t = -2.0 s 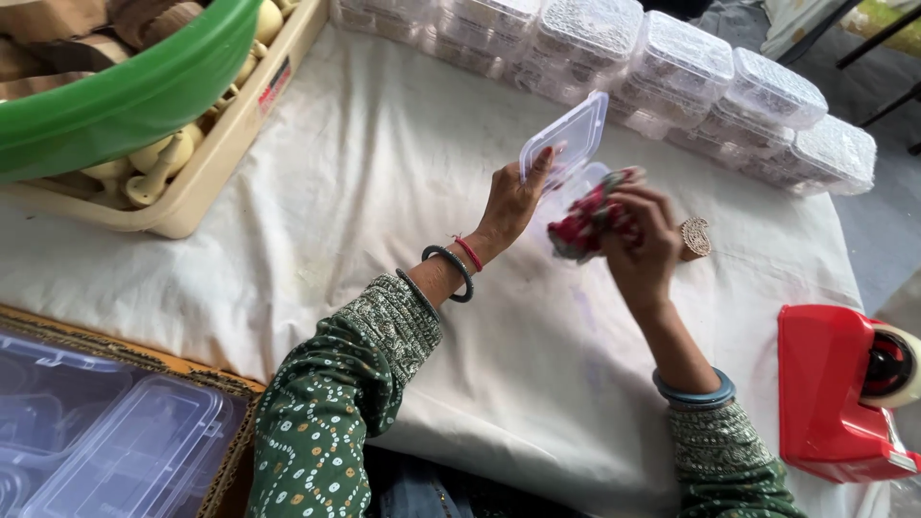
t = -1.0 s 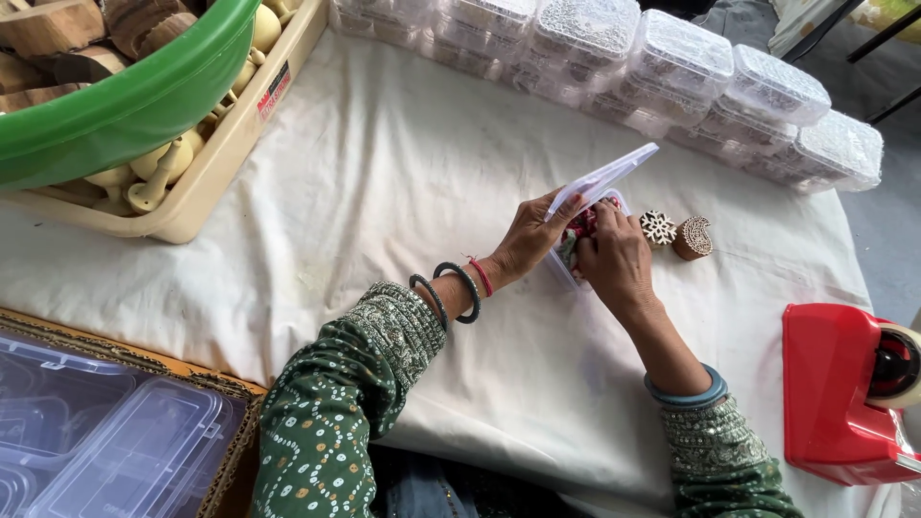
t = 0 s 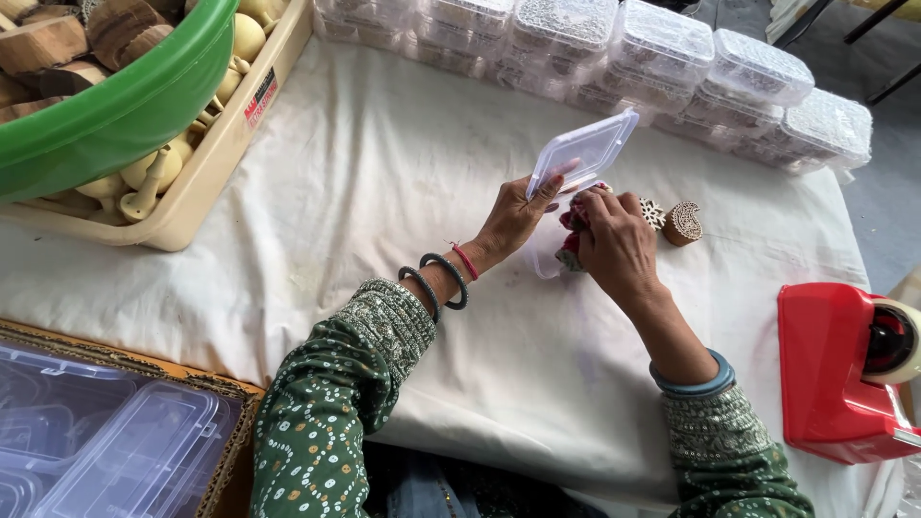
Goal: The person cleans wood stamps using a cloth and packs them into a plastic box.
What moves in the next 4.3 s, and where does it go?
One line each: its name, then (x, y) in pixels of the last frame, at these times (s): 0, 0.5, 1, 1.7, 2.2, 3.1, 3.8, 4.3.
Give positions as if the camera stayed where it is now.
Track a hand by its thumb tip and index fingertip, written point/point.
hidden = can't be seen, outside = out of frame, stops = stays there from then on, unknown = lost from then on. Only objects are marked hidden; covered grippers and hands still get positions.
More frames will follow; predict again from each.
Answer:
clear plastic box with hinged lid: (580, 173) (608, 197) (588, 186) (577, 174) (606, 201) (582, 187) (596, 197) (597, 203)
red, white and green patterned cloth: (577, 227) (555, 266) (550, 272) (546, 243) (551, 272) (602, 219) (584, 232) (584, 244)
left hand: (560, 178)/(579, 162) (587, 206)/(597, 178) (566, 184)/(575, 172) (547, 171)/(566, 155) (582, 208)/(596, 178) (577, 187)/(580, 170) (573, 206)/(591, 173) (574, 209)/(590, 176)
right hand: (581, 230)/(581, 206) (568, 245)/(584, 232) (557, 252)/(544, 237) (541, 244)/(542, 206) (565, 269)/(545, 251) (611, 230)/(611, 191) (593, 233)/(595, 205) (591, 247)/(605, 243)

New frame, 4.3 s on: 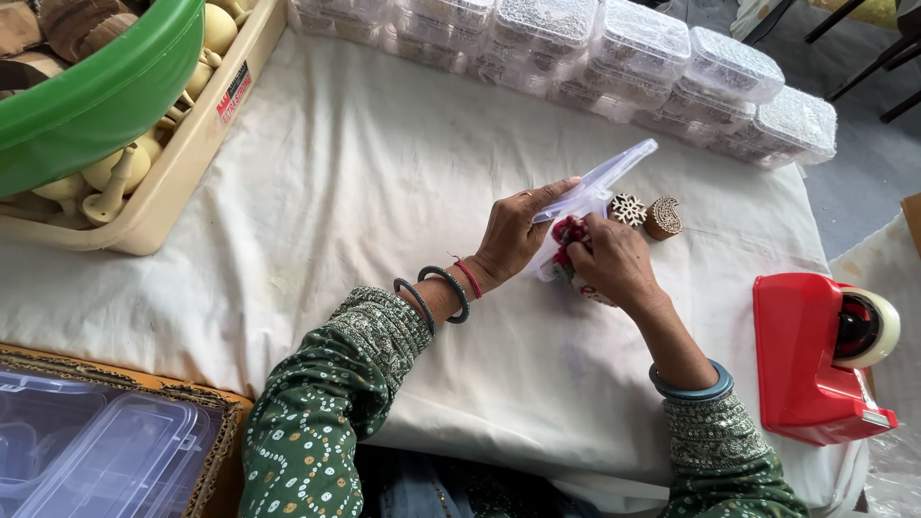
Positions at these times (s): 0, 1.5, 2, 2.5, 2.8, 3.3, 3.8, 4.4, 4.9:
clear plastic box with hinged lid: (583, 201) (566, 210) (573, 180) (575, 169) (580, 173) (592, 190) (583, 186) (596, 203) (519, 157)
red, white and green patterned cloth: (570, 242) (588, 223) (580, 238) (582, 220) (547, 250) (552, 276) (564, 233) (541, 274) (600, 267)
left hand: (560, 207)/(576, 175) (564, 192)/(562, 186) (559, 191)/(559, 170) (559, 187)/(567, 177) (548, 180)/(565, 165) (567, 190)/(577, 174) (570, 195)/(569, 188) (563, 216)/(581, 188) (483, 138)/(499, 136)
right hand: (576, 244)/(591, 240) (597, 234)/(582, 211) (594, 224)/(597, 194) (596, 211)/(596, 188) (555, 249)/(547, 218) (567, 279)/(546, 251) (569, 252)/(575, 200) (539, 292)/(530, 264) (601, 259)/(595, 242)

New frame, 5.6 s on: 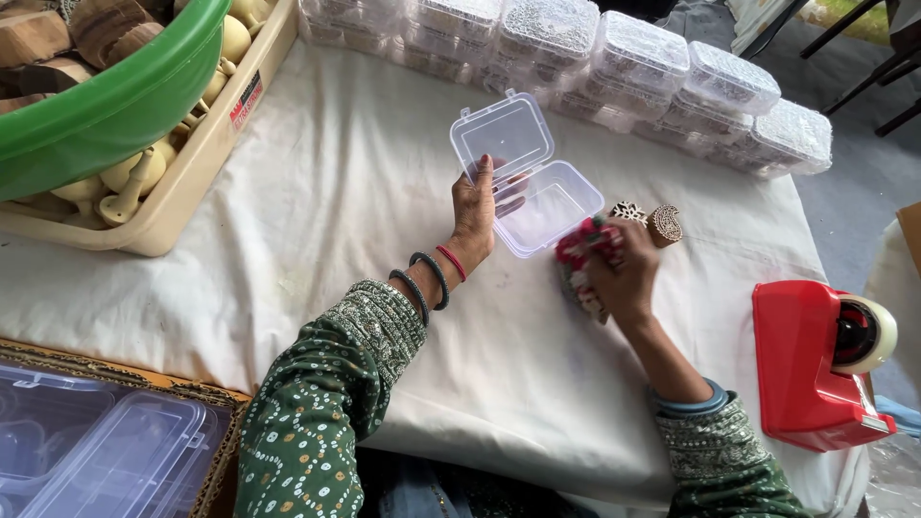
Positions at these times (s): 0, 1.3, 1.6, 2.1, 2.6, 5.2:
clear plastic box with hinged lid: (527, 173) (603, 240) (583, 213) (529, 165) (542, 183) (587, 178)
red, white and green patterned cloth: (586, 259) (594, 273) (604, 253) (599, 251) (554, 245) (574, 293)
left hand: (487, 154)/(503, 164) (574, 203)/(590, 214) (555, 181)/(566, 189) (488, 146)/(507, 154) (515, 177)/(518, 164) unknown
right hand: (597, 252)/(602, 223) (609, 230)/(588, 218) (630, 237)/(626, 207) (615, 236)/(622, 217) (549, 282)/(541, 255) (592, 248)/(594, 237)

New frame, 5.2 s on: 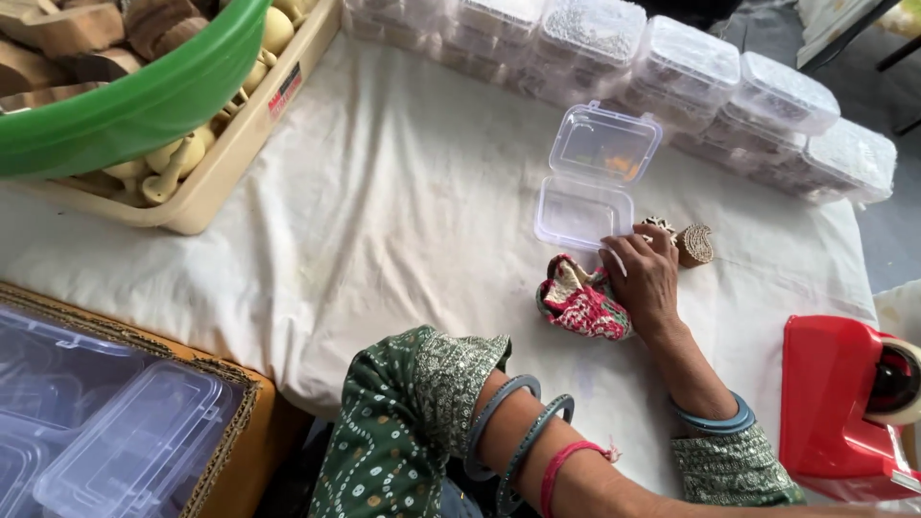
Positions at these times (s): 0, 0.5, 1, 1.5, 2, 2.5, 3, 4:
snowflake wooden stamp: (658, 229) (658, 229) (644, 227) (627, 201) (553, 205) (550, 208) (550, 208) (590, 214)
paisley wooden stamp: (695, 245) (695, 245) (695, 245) (695, 245) (695, 245) (695, 245) (681, 233) (683, 224)
right hand: (601, 253)/(604, 241) (595, 258)/(599, 234) (643, 253)/(658, 208) (618, 216)/(642, 169) (552, 223)/(560, 186) (673, 220)/(689, 195) (666, 247)/(701, 215) (586, 228)/(604, 200)

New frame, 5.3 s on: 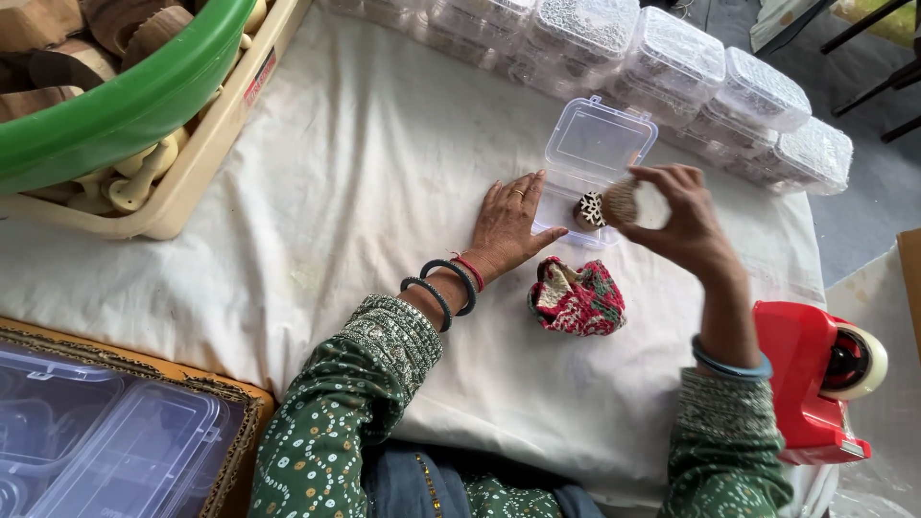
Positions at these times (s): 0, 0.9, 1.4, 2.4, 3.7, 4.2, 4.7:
clear plastic box with hinged lid: (590, 176) (590, 176) (590, 176) (590, 176) (590, 176) (587, 204) (588, 206)
paisley wooden stamp: (620, 203) (563, 199) stops
left hand: (564, 233)/(539, 171) (566, 234)/(541, 171) (569, 234)/(544, 171) (568, 231)/(546, 172) (569, 229)/(549, 171) (569, 240)/(542, 151) (560, 248)/(557, 180)
right hand: (619, 234)/(630, 172) (598, 228)/(611, 179) (593, 231)/(606, 191) (645, 194)/(662, 168) (660, 191)/(688, 151) (663, 195)/(640, 194) (623, 222)/(620, 209)

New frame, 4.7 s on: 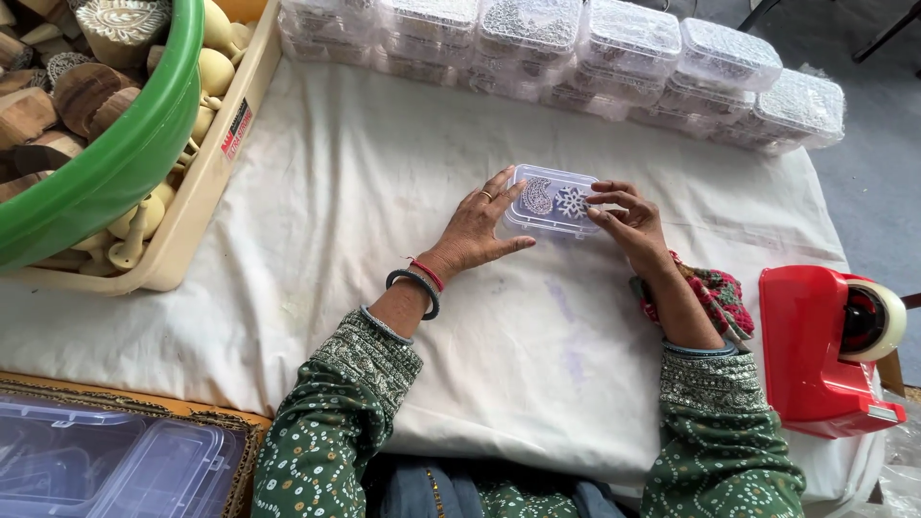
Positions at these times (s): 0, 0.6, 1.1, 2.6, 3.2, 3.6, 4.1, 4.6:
left hand: (534, 247)/(523, 182) (525, 246)/(528, 185) (519, 232)/(529, 193) stops
right hand: (590, 213)/(587, 201) (586, 214)/(585, 203) (581, 217)/(582, 204) (580, 218)/(579, 207) (581, 217)/(579, 208) (581, 216)/(580, 207) (581, 216)/(581, 203) (590, 205)/(598, 179)

